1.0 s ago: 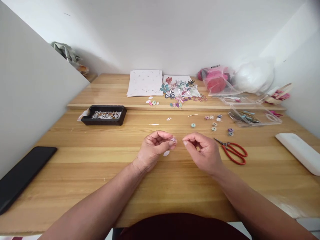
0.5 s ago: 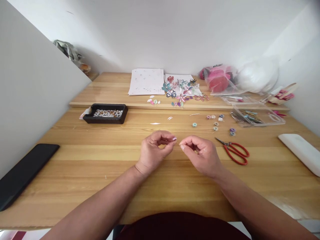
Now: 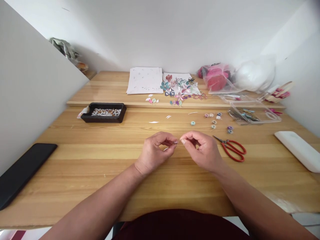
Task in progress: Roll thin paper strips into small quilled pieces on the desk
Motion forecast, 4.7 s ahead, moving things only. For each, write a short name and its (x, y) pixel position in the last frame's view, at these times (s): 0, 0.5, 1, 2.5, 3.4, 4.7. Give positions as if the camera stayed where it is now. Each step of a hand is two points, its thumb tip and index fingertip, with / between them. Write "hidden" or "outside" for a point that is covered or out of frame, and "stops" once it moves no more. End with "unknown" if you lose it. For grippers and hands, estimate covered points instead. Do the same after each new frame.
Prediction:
small white and purple paper piece: (175, 142) (179, 145) (176, 141) (171, 149) hidden hidden
right hand: (185, 141)/(182, 142) (185, 138)/(184, 140) (180, 144)/(182, 147) (227, 123)/(223, 124) (235, 124)/(225, 121) (235, 133)/(229, 123)

